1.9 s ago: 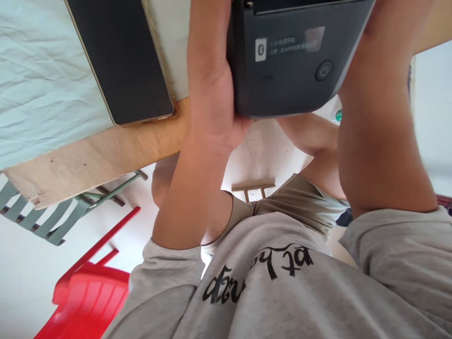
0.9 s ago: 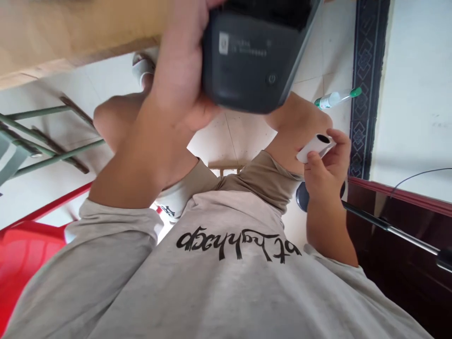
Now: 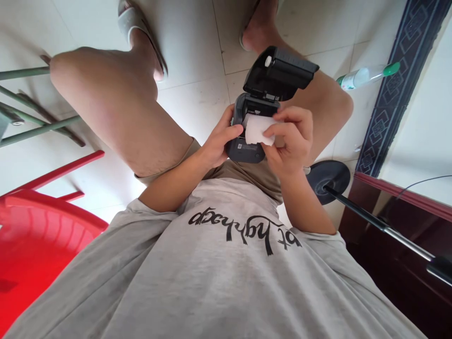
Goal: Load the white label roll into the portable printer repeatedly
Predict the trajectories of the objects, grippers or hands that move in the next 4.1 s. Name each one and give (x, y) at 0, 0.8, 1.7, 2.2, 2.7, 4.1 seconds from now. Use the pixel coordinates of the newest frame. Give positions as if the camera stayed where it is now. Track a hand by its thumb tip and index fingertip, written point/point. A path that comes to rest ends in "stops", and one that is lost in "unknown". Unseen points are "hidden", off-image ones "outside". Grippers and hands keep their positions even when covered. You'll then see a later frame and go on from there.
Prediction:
dark grey portable printer: (256, 118) (253, 120) (253, 123) (254, 117) (252, 128) (252, 128)
white label roll with wide core: (261, 130) (267, 128) (265, 126) (252, 129) (249, 150) (253, 134)
left hand: (242, 120)/(246, 108) (242, 120)/(245, 109) (241, 119)/(245, 112) (249, 138)/(243, 111) (245, 140)/(244, 109) (242, 107)/(248, 114)
right hand: (261, 135)/(266, 133) (255, 136)/(268, 117) (260, 131)/(270, 126) (255, 152)/(265, 138) unknown

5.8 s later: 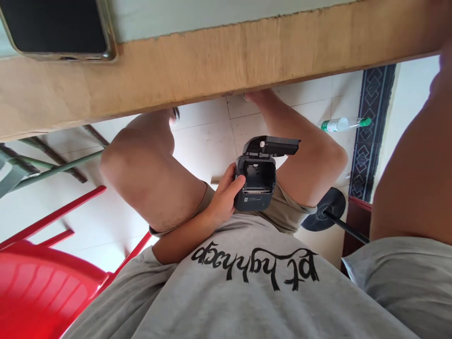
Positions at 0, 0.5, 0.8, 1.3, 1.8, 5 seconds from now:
dark grey portable printer: (257, 179) (255, 174) (254, 175) (258, 175) (262, 174) (325, 221)
white label roll with narrow core: hidden hidden (327, 153) (268, 172) (265, 177) (311, 253)
left hand: (244, 170)/(248, 165) (242, 168)/(246, 164) (243, 166)/(245, 165) (252, 170)/(250, 165) (256, 174)/(252, 163) (214, 293)/(201, 282)

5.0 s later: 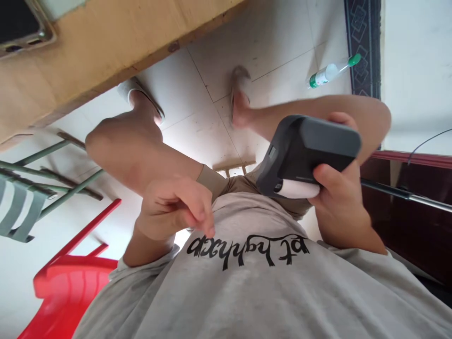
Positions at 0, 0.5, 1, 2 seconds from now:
dark grey portable printer: (305, 155) (323, 124) (260, 116) (250, 109)
white label roll with narrow core: (298, 189) (313, 169) (260, 148) (254, 118)
right hand: (316, 165)/(322, 120) (339, 141)/(331, 78) (277, 110)/(271, 75) (283, 96)/(310, 70)

